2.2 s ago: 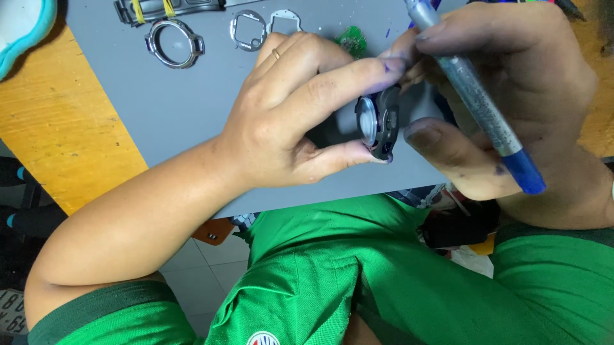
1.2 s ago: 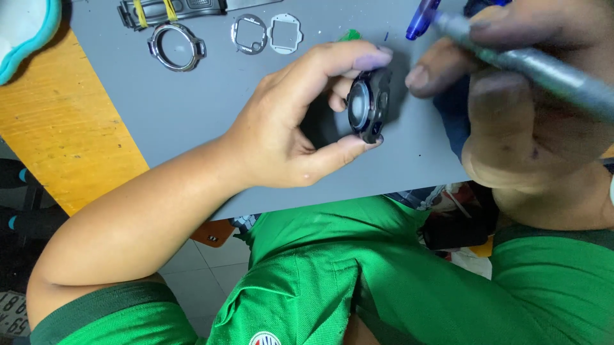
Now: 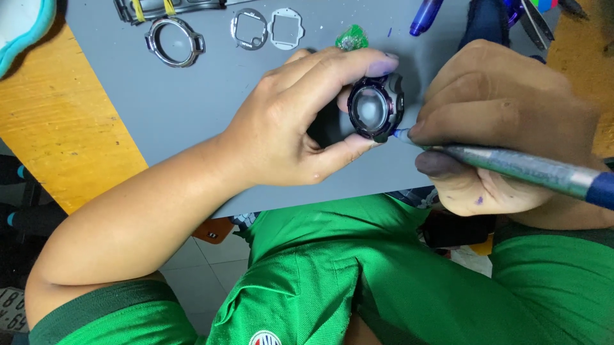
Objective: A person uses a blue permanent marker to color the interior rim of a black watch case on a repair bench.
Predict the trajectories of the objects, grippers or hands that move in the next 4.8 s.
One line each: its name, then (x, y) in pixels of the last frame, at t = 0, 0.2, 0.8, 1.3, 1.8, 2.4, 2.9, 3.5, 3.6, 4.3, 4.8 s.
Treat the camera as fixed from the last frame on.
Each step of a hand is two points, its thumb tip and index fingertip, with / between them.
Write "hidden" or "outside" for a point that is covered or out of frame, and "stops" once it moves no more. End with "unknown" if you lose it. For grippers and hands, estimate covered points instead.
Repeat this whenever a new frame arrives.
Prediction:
black watch case: (375, 107) (372, 98) (373, 108) (377, 102) (372, 93) (373, 96) (374, 94) (372, 101) stops
blue permanent marker: (513, 164) (516, 189) (475, 88) (521, 82) (525, 157) (518, 161) (520, 148) (519, 157) stops
left hand: (374, 133)/(382, 67) (372, 129)/(375, 52) (367, 135)/(384, 63) (382, 142)/(390, 57) (379, 134)/(383, 46) (378, 137)/(384, 50) (378, 137)/(386, 47) (381, 147)/(384, 54) (380, 149)/(381, 57) (378, 151)/(377, 58) (382, 150)/(376, 57)
right hand: (415, 157)/(413, 134) (410, 167)/(409, 131) (417, 129)/(447, 21) (459, 83)/(487, 4) (448, 154)/(453, 122) (434, 156)/(441, 120) (437, 137)/(446, 104) (429, 141)/(441, 105) (422, 140)/(433, 100) (425, 135)/(437, 98) (422, 134)/(434, 98)

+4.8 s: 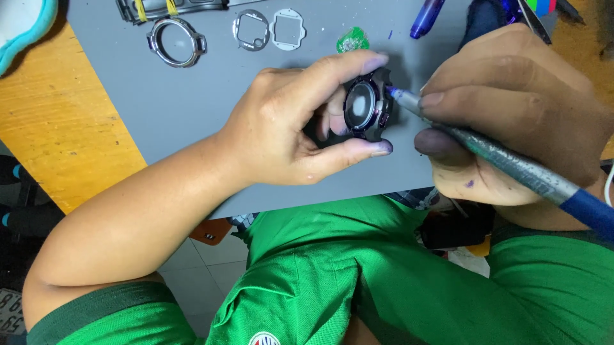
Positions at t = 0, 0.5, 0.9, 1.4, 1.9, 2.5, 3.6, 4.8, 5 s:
blue permanent marker: (508, 160) (512, 151) (509, 153) (515, 150) (519, 135) (532, 99) (527, 132) (523, 135) (524, 149)
left hand: (382, 153)/(376, 63) (381, 149)/(372, 60) (385, 139)/(371, 57) (387, 130)/(372, 59) (383, 125)/(372, 57) (387, 139)/(388, 65) (382, 132)/(391, 63) (377, 148)/(393, 67) (376, 153)/(394, 69)
right hand: (420, 138)/(432, 103) (435, 132)/(446, 102) (418, 128)/(429, 96) (421, 126)/(429, 95) (426, 116)/(433, 91) (469, 111)/(445, 88) (443, 129)/(444, 96) (440, 131)/(439, 97) (432, 137)/(442, 99)

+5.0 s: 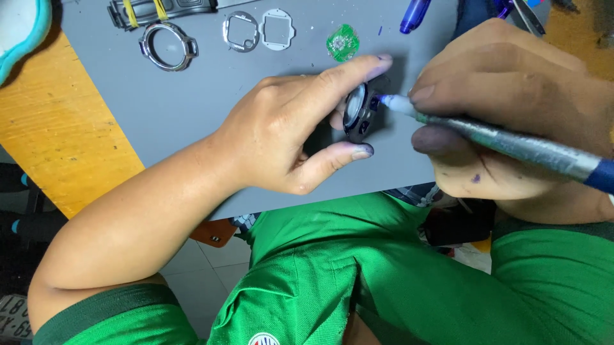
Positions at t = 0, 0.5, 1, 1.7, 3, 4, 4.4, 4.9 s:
black watch case: (361, 111) (361, 111) (357, 97) (356, 89) (355, 84) (355, 83) (355, 82) (362, 88)
blue permanent marker: (504, 141) (506, 126) (531, 86) (512, 91) (499, 122) (485, 134) (494, 131) (501, 124)
left hand: (364, 150)/(376, 66) (373, 144)/(370, 70) (367, 135)/(359, 56) (344, 140)/(371, 28) (325, 95)/(387, 49) (334, 100)/(378, 48) (340, 109)/(375, 50) (348, 119)/(375, 46)
right hand: (414, 132)/(422, 94) (414, 109)/(417, 94) (471, 103)/(462, 71) (454, 85)/(460, 26) (388, 102)/(405, 72) (389, 114)/(394, 84) (393, 113)/(397, 94) (396, 103)/(403, 83)

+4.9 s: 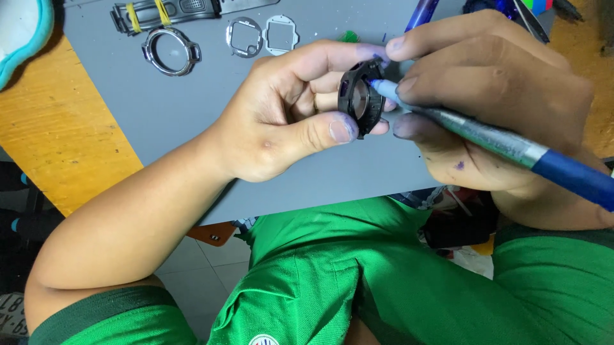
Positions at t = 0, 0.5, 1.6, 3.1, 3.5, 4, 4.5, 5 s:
blue permanent marker: (497, 140) (490, 132) (500, 136) (490, 127) (482, 126) (483, 131) (483, 131) (487, 118)
left hand: (347, 130)/(375, 57) (350, 139)/(371, 56) (363, 147)/(374, 52) (364, 143)/(368, 46) stops
right hand: (395, 116)/(402, 96) (387, 120)/(402, 95) (400, 117)/(406, 99) (395, 107)/(401, 87) (391, 109)/(396, 94) (391, 110)/(399, 92) (390, 111)/(400, 90) (403, 110)/(421, 83)

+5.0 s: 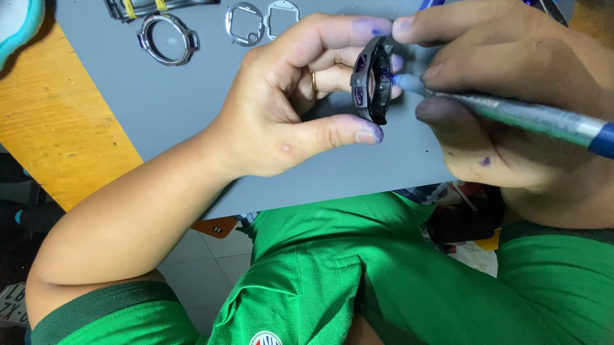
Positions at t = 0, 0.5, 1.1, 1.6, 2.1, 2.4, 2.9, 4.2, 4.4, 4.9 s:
blue permanent marker: (508, 112) (508, 114) (507, 113) (504, 119) (506, 114) (505, 113) (499, 123) (515, 120) (518, 121) (512, 125)
right hand: (416, 104)/(436, 74) (412, 108)/(436, 73) (412, 106)/(430, 74) (407, 108)/(416, 79) (410, 113)/(428, 79) (411, 108)/(428, 73) (399, 109)/(412, 85) (418, 102)/(420, 81) (419, 98)/(419, 77) (414, 105)/(414, 83)

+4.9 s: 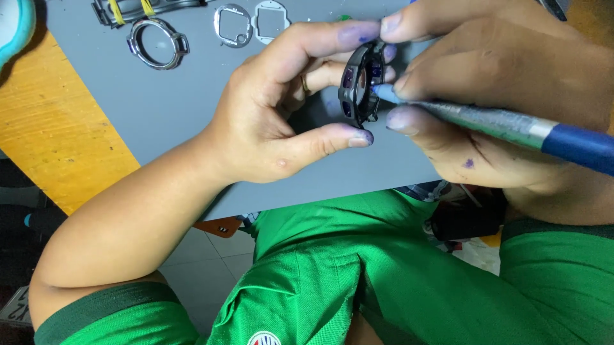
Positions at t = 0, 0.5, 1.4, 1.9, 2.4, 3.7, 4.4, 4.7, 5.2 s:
black watch case: (362, 84) (363, 86) (364, 96) (364, 104) (365, 97) (373, 115) (375, 146) (372, 145) (324, 122)
blue permanent marker: (497, 124) (494, 127) (542, 176) (499, 161) (505, 144) (547, 133) (524, 179) (522, 172) (484, 112)
left hand: (363, 142)/(360, 30) (366, 143)/(359, 29) (351, 139)/(369, 51) (353, 149)/(364, 59) (357, 145)/(356, 56) (357, 160)/(374, 69) (344, 173)/(388, 106) (334, 160)/(399, 111) (291, 86)/(384, 123)
right hand: (397, 106)/(398, 82) (396, 110)/(399, 83) (416, 157)/(433, 118) (392, 143)/(406, 112) (394, 129)/(409, 99) (419, 160)/(406, 133) (402, 182)/(403, 145) (414, 167)/(416, 132) (415, 125)/(434, 81)

